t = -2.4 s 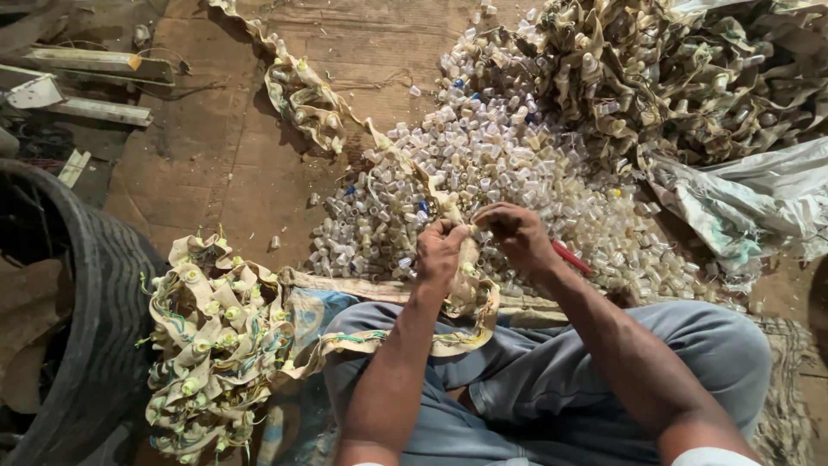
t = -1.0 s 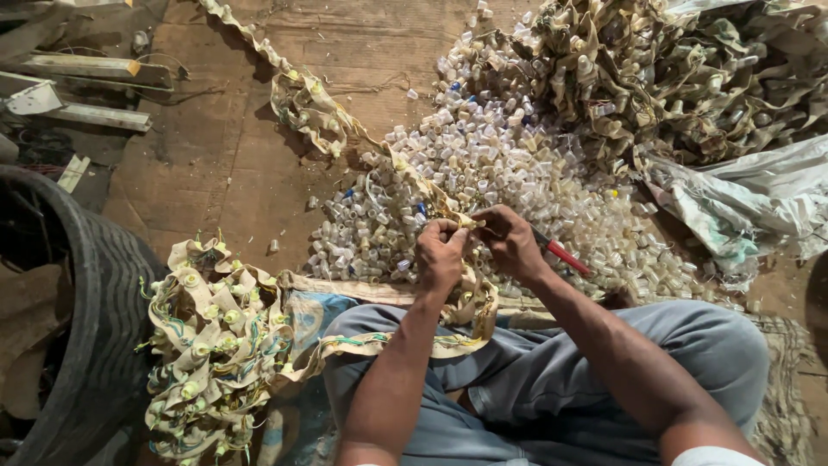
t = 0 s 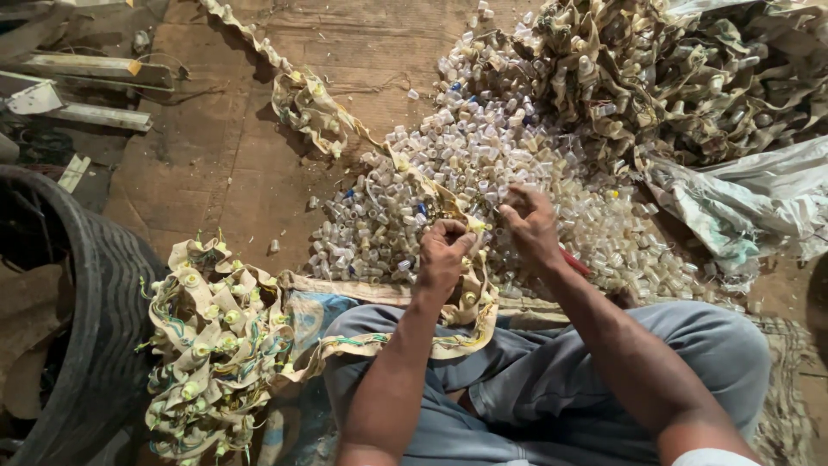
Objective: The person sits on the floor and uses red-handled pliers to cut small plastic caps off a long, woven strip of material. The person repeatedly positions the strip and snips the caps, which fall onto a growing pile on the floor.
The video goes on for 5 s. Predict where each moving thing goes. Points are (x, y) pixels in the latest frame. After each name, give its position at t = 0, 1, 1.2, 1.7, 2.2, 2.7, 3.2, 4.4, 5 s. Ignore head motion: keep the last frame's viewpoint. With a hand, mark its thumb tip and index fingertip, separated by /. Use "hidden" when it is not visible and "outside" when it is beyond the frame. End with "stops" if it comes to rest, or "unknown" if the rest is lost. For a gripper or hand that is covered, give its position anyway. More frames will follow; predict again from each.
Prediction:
long beige woven strip: (474, 233) (468, 224) (470, 228) (469, 227) (482, 221) (468, 228) (467, 229) (471, 229) (453, 233)
left hand: (472, 237)/(467, 233) (465, 229)/(467, 227) (464, 228)/(466, 228) (464, 229)/(464, 229) (478, 246)/(481, 237) (461, 228)/(457, 220) (463, 231)/(462, 223) (469, 235)/(471, 236) (438, 219)/(447, 226)
right hand: (505, 207)/(506, 189) (479, 225)/(478, 217) (487, 226)/(483, 225) (507, 211)/(494, 204) (493, 218)/(489, 211) (477, 225)/(483, 214) (486, 232)/(482, 224) (483, 231)/(480, 223) (465, 232)/(461, 226)

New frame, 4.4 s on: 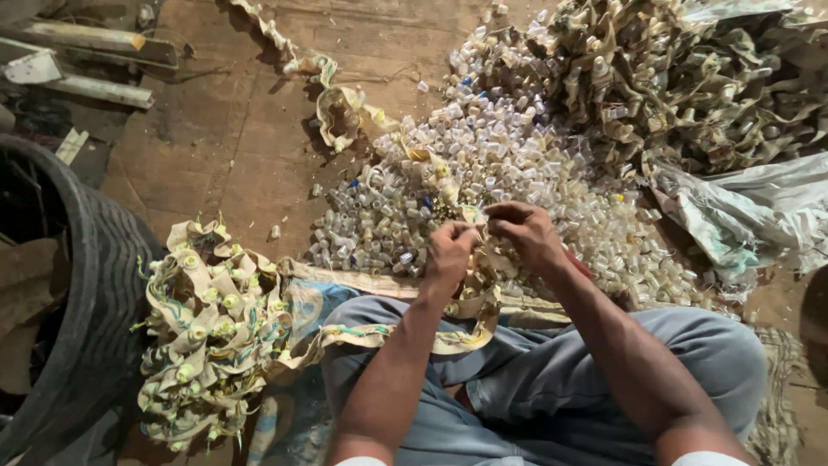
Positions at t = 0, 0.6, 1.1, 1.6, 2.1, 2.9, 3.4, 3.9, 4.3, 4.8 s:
long beige woven strip: (476, 225) (457, 229) (461, 214) (456, 211) (451, 216) (471, 227) (463, 226) (469, 229) (465, 230) (489, 240)
left hand: (474, 231)/(476, 232) (443, 213)/(452, 221) (464, 213)/(472, 225) (451, 214)/(460, 223) (445, 214)/(450, 227) (465, 225)/(459, 220) (458, 220)/(455, 219) (465, 222)/(460, 221) (460, 218)/(460, 219) (482, 246)/(486, 242)
right hand: (489, 228)/(485, 219) (472, 228)/(468, 222) (470, 217)/(470, 222) (464, 223)/(466, 217) (480, 222)/(474, 217) (488, 217)/(486, 209) (481, 228)/(477, 214) (479, 222)/(479, 223) (503, 213)/(499, 198) (493, 208)/(477, 210)

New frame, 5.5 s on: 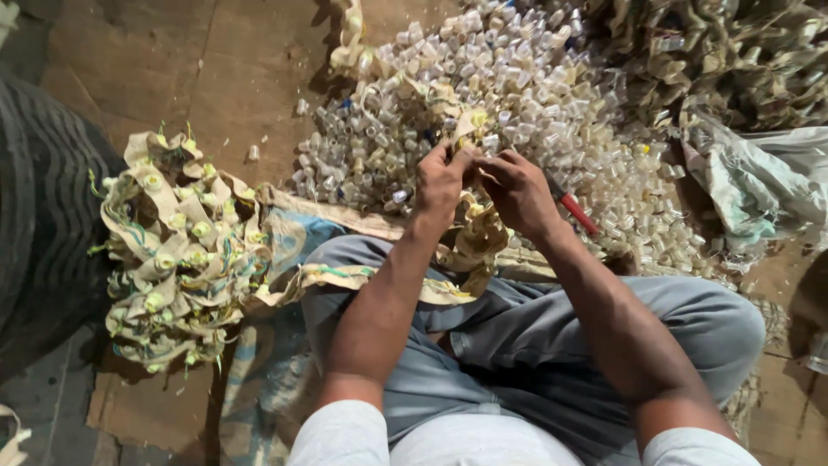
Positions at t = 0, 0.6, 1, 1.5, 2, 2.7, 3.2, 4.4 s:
long beige woven strip: (466, 140) (489, 155) (509, 166) (465, 165) (475, 174) (489, 167) (478, 158) (479, 160)
left hand: (471, 145)/(475, 147) (480, 153)/(492, 155) (492, 191)/(501, 189) (465, 146)/(480, 145) (484, 162)/(490, 177) (481, 180)/(479, 190) (474, 156)/(473, 182) (475, 155)/(475, 163)
right hand: (481, 180)/(474, 163) (507, 152)/(500, 152) (521, 145)/(514, 139) (489, 182)/(483, 173) (512, 149)/(508, 158) (507, 150)/(510, 171) (496, 166)/(491, 153) (500, 161)/(502, 151)

